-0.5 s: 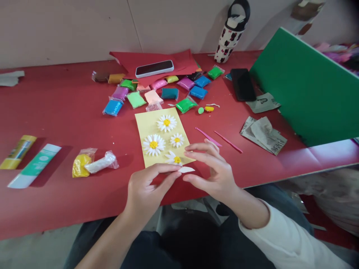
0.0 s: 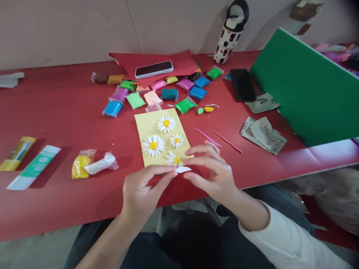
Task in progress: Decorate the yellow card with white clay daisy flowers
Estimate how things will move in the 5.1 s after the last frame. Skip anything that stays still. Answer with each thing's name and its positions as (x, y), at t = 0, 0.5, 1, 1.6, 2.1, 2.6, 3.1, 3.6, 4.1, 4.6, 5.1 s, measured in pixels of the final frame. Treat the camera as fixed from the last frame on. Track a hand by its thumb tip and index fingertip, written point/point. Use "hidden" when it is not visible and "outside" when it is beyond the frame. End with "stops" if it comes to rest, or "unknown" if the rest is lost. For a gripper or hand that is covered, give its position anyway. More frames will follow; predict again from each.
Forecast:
left hand: (172, 171)/(174, 169) (180, 172)/(182, 170) (176, 170)/(177, 165) (178, 172)/(179, 166) (179, 173)/(177, 161) (179, 171)/(179, 162) (176, 168)/(176, 162) (172, 167)/(173, 159) (176, 170)/(176, 163) (181, 171)/(181, 165) (182, 168)/(185, 168)
right hand: (185, 171)/(183, 166) (183, 170)/(182, 168) (186, 168)/(184, 164) (185, 168)/(184, 168) (186, 167)/(186, 168) (182, 165)/(181, 168) (185, 165)/(183, 164) (186, 164)/(185, 163) (184, 167)/(182, 167) stops

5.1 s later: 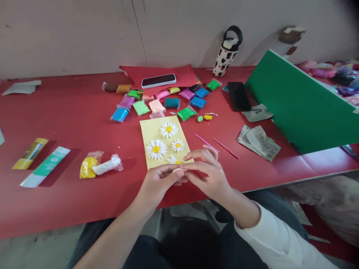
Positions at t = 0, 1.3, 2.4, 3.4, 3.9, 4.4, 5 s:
white clay petal: (179, 170) (181, 167) (176, 168) (191, 170) (187, 161) (168, 150) (174, 154)
left hand: (184, 169)/(186, 170) (173, 169)/(174, 167) (175, 169)/(175, 166) (190, 173)/(192, 169) (187, 165)/(186, 160) (171, 151)/(171, 148) (174, 156)/(174, 152)
right hand: (185, 169)/(181, 170) (187, 166)/(185, 166) (216, 161)/(205, 162) unknown

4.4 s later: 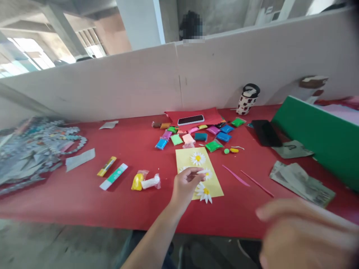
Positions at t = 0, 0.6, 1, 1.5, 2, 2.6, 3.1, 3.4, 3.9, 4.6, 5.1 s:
white clay petal: (202, 172) (206, 177) (212, 179) (213, 181) (215, 180) (215, 180) (215, 183) (213, 185) (215, 185) (220, 184) (220, 185)
left hand: (205, 173)/(204, 171) (207, 178)/(206, 175) (212, 182)/(211, 178) (214, 182)/(213, 177) (211, 181)/(212, 178) (210, 180)/(211, 177) (220, 184)/(221, 185) (222, 184)/(222, 187) (222, 185)/(220, 181) (215, 185)/(215, 182) (216, 186)/(216, 184)
right hand: (252, 224)/(240, 226) (221, 180)/(213, 174) (217, 182)/(214, 177) (218, 182)/(215, 180) (220, 181)/(217, 180) (221, 181)/(218, 179) (223, 183)/(217, 181) (223, 184)/(216, 183) (222, 184)/(215, 183) (222, 185)/(218, 181) (221, 186)/(218, 181)

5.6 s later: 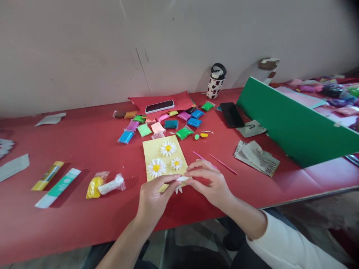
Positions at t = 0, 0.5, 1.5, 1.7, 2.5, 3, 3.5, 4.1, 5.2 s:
left hand: (178, 181)/(179, 177) (181, 179)/(183, 178) (181, 182)/(183, 176) (181, 180)/(183, 176) (181, 180)/(181, 177) (183, 183)/(183, 175) (185, 181)/(188, 181) (180, 182)/(182, 179) (183, 185)/(184, 179)

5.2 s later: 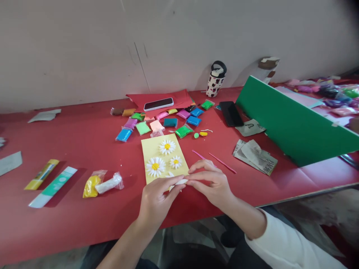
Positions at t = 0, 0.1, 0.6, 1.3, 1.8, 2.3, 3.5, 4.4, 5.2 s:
left hand: (183, 184)/(184, 178) (182, 183)/(185, 179) (179, 182)/(184, 177) (180, 182)/(183, 175) (180, 182)/(181, 178) (180, 184)/(180, 181) (169, 187)/(173, 176) (182, 182)/(182, 179) (180, 185)/(181, 180)

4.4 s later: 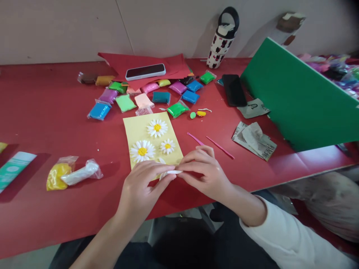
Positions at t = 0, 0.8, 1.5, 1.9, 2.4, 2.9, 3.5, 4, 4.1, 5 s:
left hand: (173, 173)/(173, 169) (170, 176)/(172, 170) (172, 177)/(173, 175) (172, 176)/(172, 174) (170, 178)/(173, 174) (171, 179)/(176, 175) (172, 180)/(174, 173) (169, 178)/(172, 176) (171, 179)/(172, 173) (176, 180)/(173, 167)
right hand: (179, 171)/(176, 172) (177, 174)/(176, 174) (178, 175)/(174, 175) (178, 177)/(176, 170) (176, 178)/(176, 173) (173, 179)/(173, 179) (180, 174)/(178, 176) stops

